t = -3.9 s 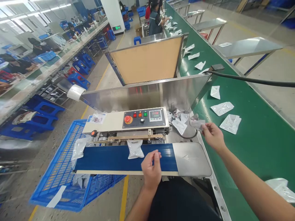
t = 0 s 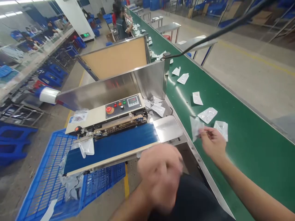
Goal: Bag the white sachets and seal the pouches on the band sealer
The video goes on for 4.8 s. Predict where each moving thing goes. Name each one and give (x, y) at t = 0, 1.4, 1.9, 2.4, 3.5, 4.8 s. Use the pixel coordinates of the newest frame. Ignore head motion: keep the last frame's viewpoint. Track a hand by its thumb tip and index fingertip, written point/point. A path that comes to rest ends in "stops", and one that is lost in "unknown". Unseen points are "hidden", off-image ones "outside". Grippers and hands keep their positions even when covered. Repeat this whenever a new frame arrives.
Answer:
white pouch: (196, 126) (132, 132) (132, 132) (132, 132) hidden hidden
white pouch: (221, 130) (221, 130) (204, 123) (187, 117) hidden (142, 120)
white pouch: (208, 115) (208, 115) (208, 115) (179, 110) (140, 127) (90, 144)
right hand: (198, 131)/(200, 131) (189, 113)/(190, 115) unknown

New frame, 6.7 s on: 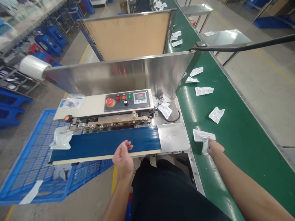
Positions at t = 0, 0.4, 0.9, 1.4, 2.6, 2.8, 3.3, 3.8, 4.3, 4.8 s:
white pouch: (206, 146) (181, 141) (173, 143) hidden (142, 131) (129, 133) (129, 133) (129, 133) (129, 133) hidden
white pouch: (203, 136) (166, 141) (144, 142) (107, 141) (34, 138) (34, 138) (34, 138) hidden hidden hidden
white pouch: (165, 110) (165, 110) (165, 110) (165, 110) (162, 110) (163, 112) (163, 130) (154, 131) (131, 134) (131, 134)
white pouch: hidden hidden hidden hidden hidden hidden (160, 103) (160, 103) (162, 105) (164, 130)
left hand: (124, 143)/(127, 142) (162, 134)/(163, 129) (152, 126)/(150, 135) (132, 135)/(132, 132) (134, 128)/(136, 132) (120, 143)/(123, 140) (158, 128)/(162, 135) unknown
right hand: (205, 130)/(204, 134) (178, 137)/(179, 137) (161, 128)/(165, 129) unknown

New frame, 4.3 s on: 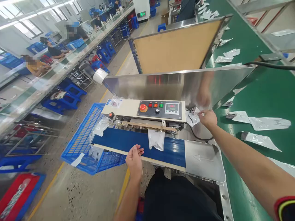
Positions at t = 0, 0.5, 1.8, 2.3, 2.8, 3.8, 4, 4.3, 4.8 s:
white pouch: (194, 117) (198, 148) (146, 137) (146, 137) (146, 137) hidden hidden hidden hidden
white pouch: hidden hidden outside outside outside (197, 166) (198, 168) (201, 188) (211, 173)
white pouch: (283, 167) (283, 167) (283, 167) hidden outside (193, 160) (194, 162) (188, 167) (186, 151)
white pouch: (260, 141) (260, 141) (260, 141) (260, 141) outside (174, 148) (163, 144) (88, 133) (88, 133)
left hand: (136, 144)/(138, 145) (187, 146)/(187, 142) (147, 161)/(146, 157) (146, 180)/(145, 176) (153, 171)/(153, 167) (171, 133)/(171, 137) (157, 133)/(157, 134) (187, 155)/(187, 149) (182, 139)/(179, 148)
right hand: (200, 114)/(200, 113) (204, 147)/(204, 148) outside outside (270, 180)/(268, 182) (184, 133)/(187, 135) (188, 134)/(189, 133) (187, 134)/(187, 134) (191, 141)/(199, 148)

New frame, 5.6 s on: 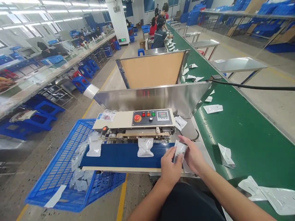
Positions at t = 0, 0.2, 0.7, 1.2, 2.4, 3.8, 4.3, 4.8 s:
white pouch: (180, 150) (183, 153) (190, 158) (171, 148) (140, 165) hidden hidden hidden
white pouch: (281, 200) (281, 200) (281, 200) (281, 200) outside outside (232, 192) (233, 175)
white pouch: (252, 188) (252, 188) (252, 188) (252, 188) outside outside (214, 179) (205, 167)
white pouch: (226, 155) (226, 155) (226, 155) (226, 155) (226, 155) (288, 220) (202, 173) (186, 152)
left hand: (181, 154)/(181, 148) (173, 146)/(177, 147) (176, 147)/(178, 152) (161, 138)/(161, 142) (173, 187)/(168, 180) (166, 158)/(164, 155) (195, 158)/(194, 154) (178, 142)/(178, 150)
right hand: (183, 137)/(178, 137) (187, 143)/(181, 142) (187, 149)/(189, 153) (171, 139)/(174, 142) outside (266, 208)/(264, 212) (203, 161)/(207, 169) (187, 145)/(196, 150)

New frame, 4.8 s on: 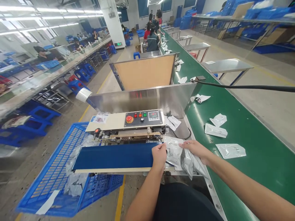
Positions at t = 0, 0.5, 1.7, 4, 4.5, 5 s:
white pouch: (198, 165) (182, 151) (190, 157) (153, 151) stops
white pouch: (187, 162) (175, 151) (172, 146) hidden hidden hidden
white pouch: (173, 150) (162, 147) (107, 149) hidden hidden hidden
white pouch: (230, 150) (230, 150) (230, 150) (273, 220) (258, 214) (279, 201)
white pouch: (216, 131) (216, 131) (216, 131) (216, 131) (216, 131) outside
white pouch: (218, 120) (218, 120) (218, 120) (218, 120) (218, 120) (266, 177)
left hand: (168, 142)/(168, 149) (156, 139)/(157, 149) (166, 141)/(167, 147) (131, 155)/(129, 150) (155, 168)/(153, 164) (152, 181)/(150, 178)
right hand: (177, 144)/(185, 148) (164, 140)/(170, 140) (176, 141)/(182, 146) (272, 201)/outside (281, 200)/(273, 204) (278, 179)/(278, 184)

